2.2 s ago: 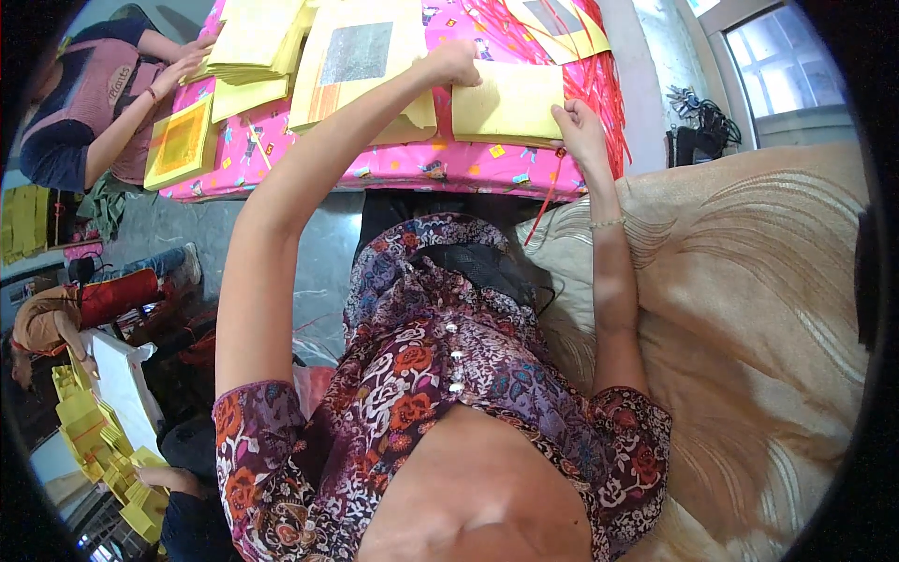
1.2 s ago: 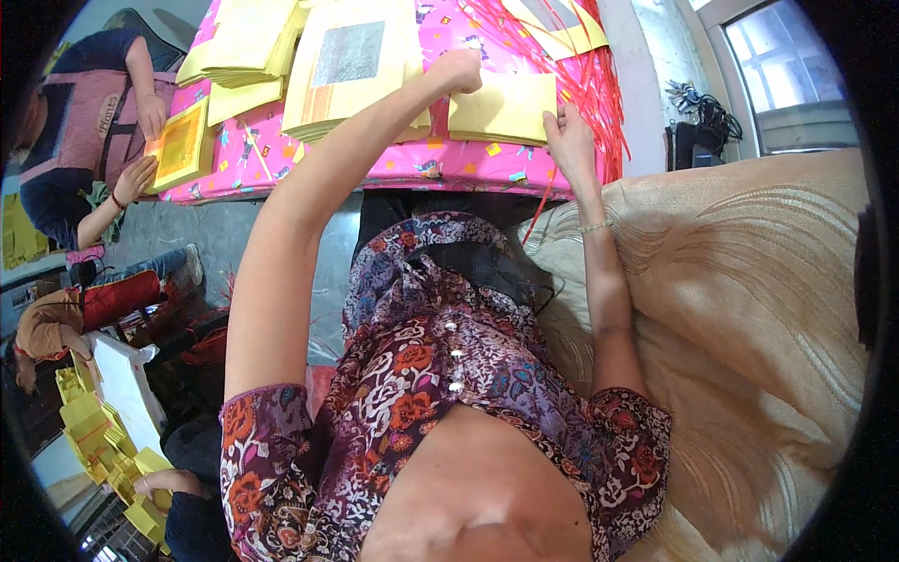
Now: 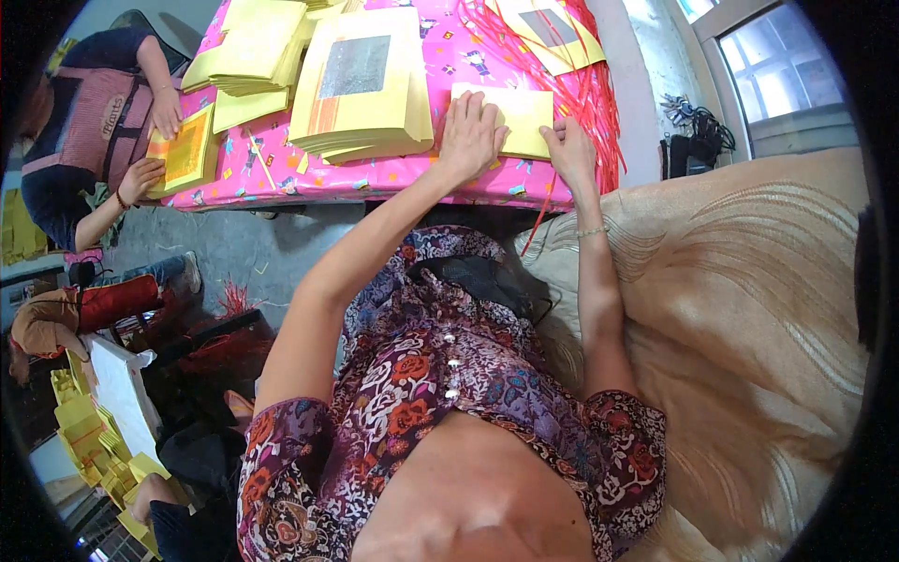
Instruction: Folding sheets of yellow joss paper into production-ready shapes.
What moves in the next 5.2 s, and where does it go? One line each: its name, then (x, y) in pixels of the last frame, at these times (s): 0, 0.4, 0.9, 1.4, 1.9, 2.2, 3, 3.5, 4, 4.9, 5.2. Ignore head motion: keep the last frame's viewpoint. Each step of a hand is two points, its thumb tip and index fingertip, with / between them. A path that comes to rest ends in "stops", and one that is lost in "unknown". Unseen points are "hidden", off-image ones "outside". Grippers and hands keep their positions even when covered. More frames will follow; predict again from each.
yellow joss paper sheaf: (506, 119) (505, 117) (506, 111) (505, 101) stops
yellow joss paper sheaf: (355, 73) (355, 73) (355, 73) (370, 66) (370, 68) (372, 68) (367, 66) (370, 36) (377, 19) (424, 120) (428, 156)
left hand: (506, 129)/(494, 107) (509, 133)/(495, 109) (513, 121)/(501, 92) (347, 138)/(343, 103) (338, 121)/(339, 116) (339, 122)/(340, 119) (317, 97)/(323, 77) (325, 47)/(313, 45) (330, 31)/(325, 44) (388, 207)/(317, 130) (352, 200)/(343, 75)
right hand: (542, 130)/(557, 129) (524, 132)/(537, 107) (537, 110)/(545, 90) (404, 128)/(408, 101) (396, 107)/(416, 107) (399, 109)/(419, 105) (402, 77)/(414, 75) (410, 50)/(430, 57) (413, 36)/(435, 50) (495, 139)/(490, 107) (486, 167)/(487, 147)

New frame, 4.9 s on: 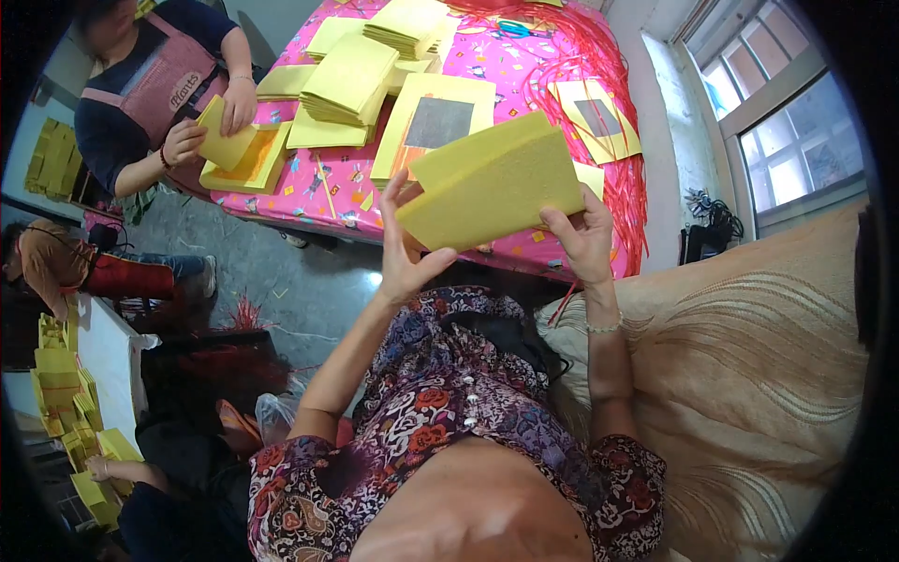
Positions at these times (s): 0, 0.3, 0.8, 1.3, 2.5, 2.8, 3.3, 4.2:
yellow joss paper sheaf: (489, 185) (487, 217) (494, 225) (500, 225) (505, 216) (499, 217) (504, 216) (507, 211)
left hand: (454, 253)/(398, 173) (440, 238)/(435, 131) (478, 230)/(474, 190) (484, 229)/(482, 188) (491, 212)/(483, 177) (487, 210)/(482, 177) (488, 205)/(482, 176) (490, 194)/(486, 168)
right hand: (548, 211)/(547, 184) (537, 234)/(540, 217) (525, 241)/(543, 224) (530, 237)/(543, 216) (522, 221)/(529, 199) (518, 219)/(524, 197) (531, 209)/(523, 192) (543, 188)/(530, 189)

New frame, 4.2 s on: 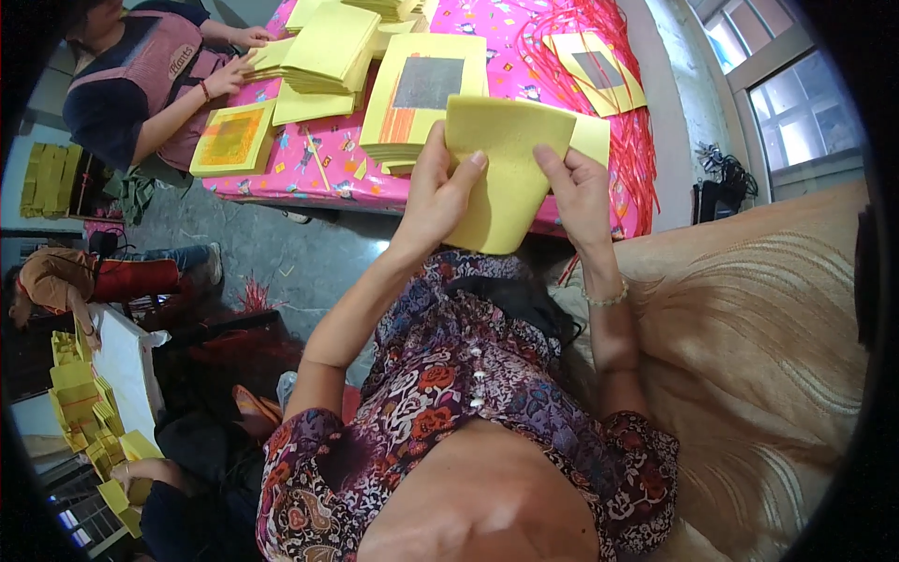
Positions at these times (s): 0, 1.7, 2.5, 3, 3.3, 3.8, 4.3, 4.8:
yellow joss paper sheaf: (506, 169) (527, 96) (532, 91) (536, 123) (542, 159) (524, 248) (561, 140) (552, 145)
left hand: (485, 152)/(479, 124) (517, 68)/(515, 69) (519, 65)/(520, 68) (527, 98)/(529, 86) (530, 140)/(529, 111) (513, 244)/(511, 208) (534, 114)/(526, 89) (526, 119)/(524, 102)
right hand: (543, 142)/(529, 144) (562, 101)/(546, 118) (570, 112)/(551, 126) (575, 142)/(563, 139) (582, 149)/(573, 142) (571, 239)/(566, 234) (603, 160)/(599, 161) (591, 160)/(591, 167)

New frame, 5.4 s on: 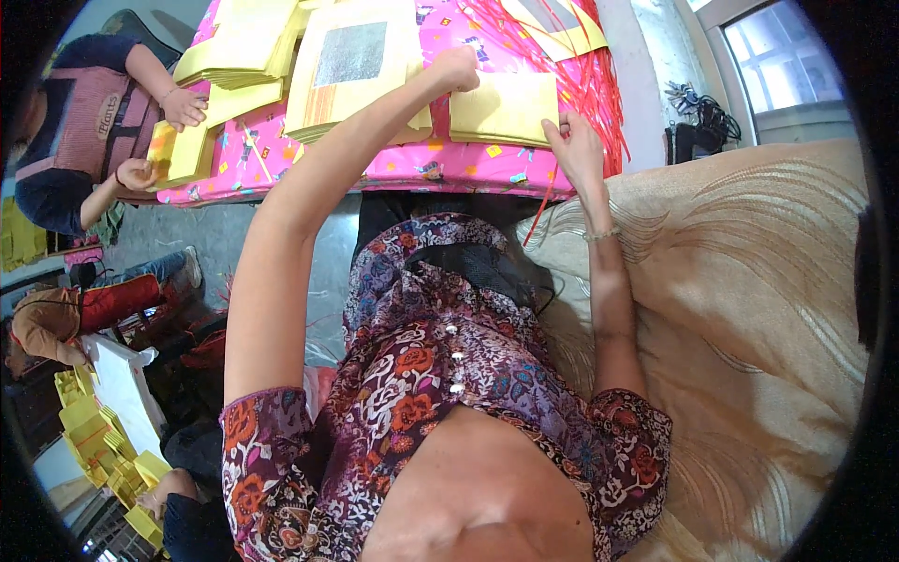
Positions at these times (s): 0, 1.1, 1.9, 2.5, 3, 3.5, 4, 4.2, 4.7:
yellow joss paper sheaf: (504, 105) (504, 107) (509, 94) (515, 85) stops
left hand: (469, 82)/(471, 70) (517, 128)/(511, 90) (517, 99)/(510, 66) (358, 122)/(357, 90) (357, 92)/(353, 88) (358, 90)/(351, 88) stops
right hand: (543, 127)/(555, 128) (550, 134)/(543, 104) (546, 84)/(540, 65) (404, 117)/(409, 92) (400, 85)/(419, 79) stops

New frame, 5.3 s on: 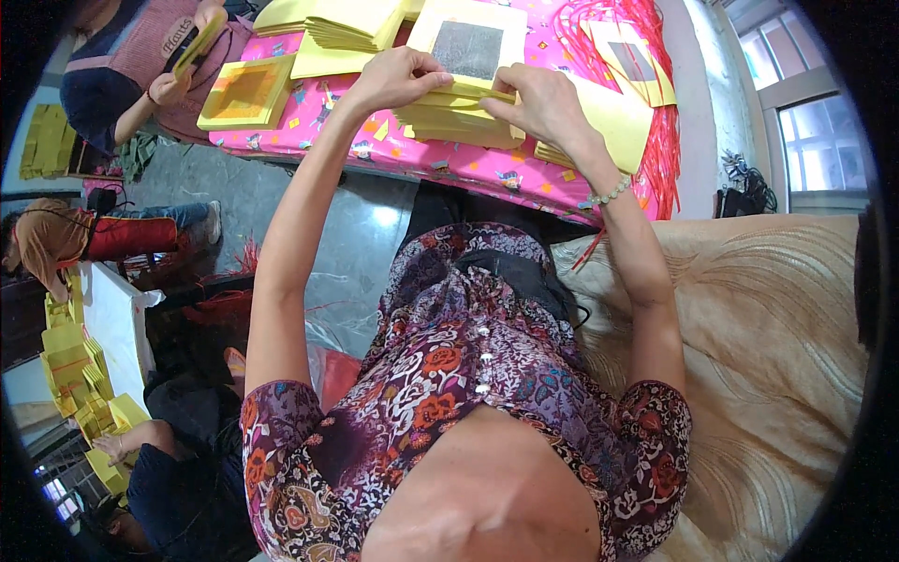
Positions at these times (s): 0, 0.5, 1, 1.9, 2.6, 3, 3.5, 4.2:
yellow joss paper sheaf: (468, 51) (469, 51) (467, 51) (467, 51) (465, 39) (465, 19) outside (514, 121)
left hand: (448, 78)/(434, 78) (449, 81)/(437, 80) (450, 82)/(440, 80) (452, 96)/(449, 90) (423, 64)/(433, 44) (432, 32)/(425, 32) (439, 6)/(434, 6) (398, 175)/(371, 85)
right hand: (486, 103)/(509, 93) (493, 91)/(507, 91) (479, 112)/(502, 91) (484, 92)/(505, 88) (513, 63)/(519, 58) (514, 39)/(530, 52) (519, 24)/(533, 32) (578, 155)/(582, 130)

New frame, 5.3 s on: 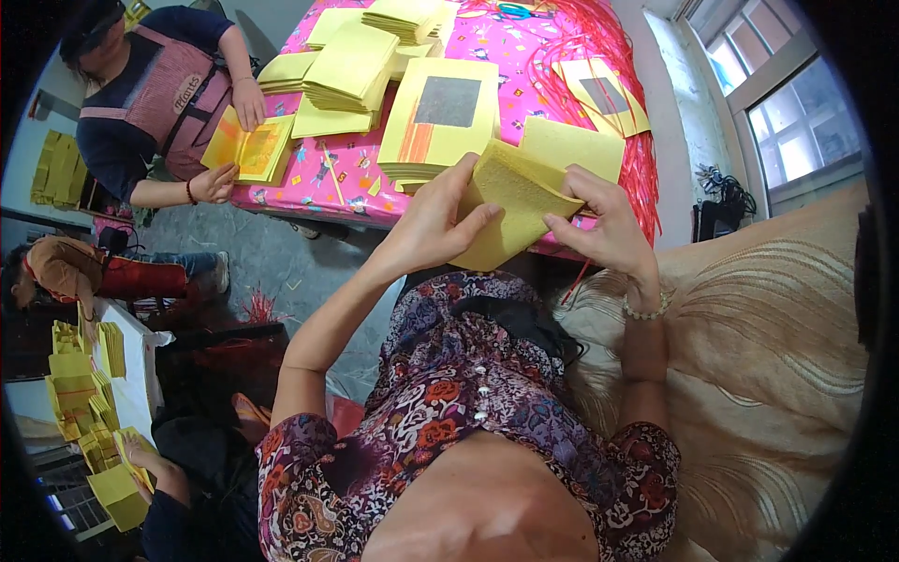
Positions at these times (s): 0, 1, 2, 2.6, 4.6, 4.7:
yellow joss paper sheaf: (513, 204) (519, 178) (528, 149) (536, 162) (549, 187) (549, 188)
left hand: (495, 210)/(489, 164) (501, 157)/(501, 128) (512, 120)/(515, 130) (510, 148)/(508, 130) (530, 184)/(521, 165) (530, 183)/(521, 164)
right hand: (552, 220)/(575, 209) (530, 174)/(540, 152) (543, 133)/(534, 124) (561, 150)/(553, 127) (568, 156)/(572, 142) (570, 153)/(573, 139)

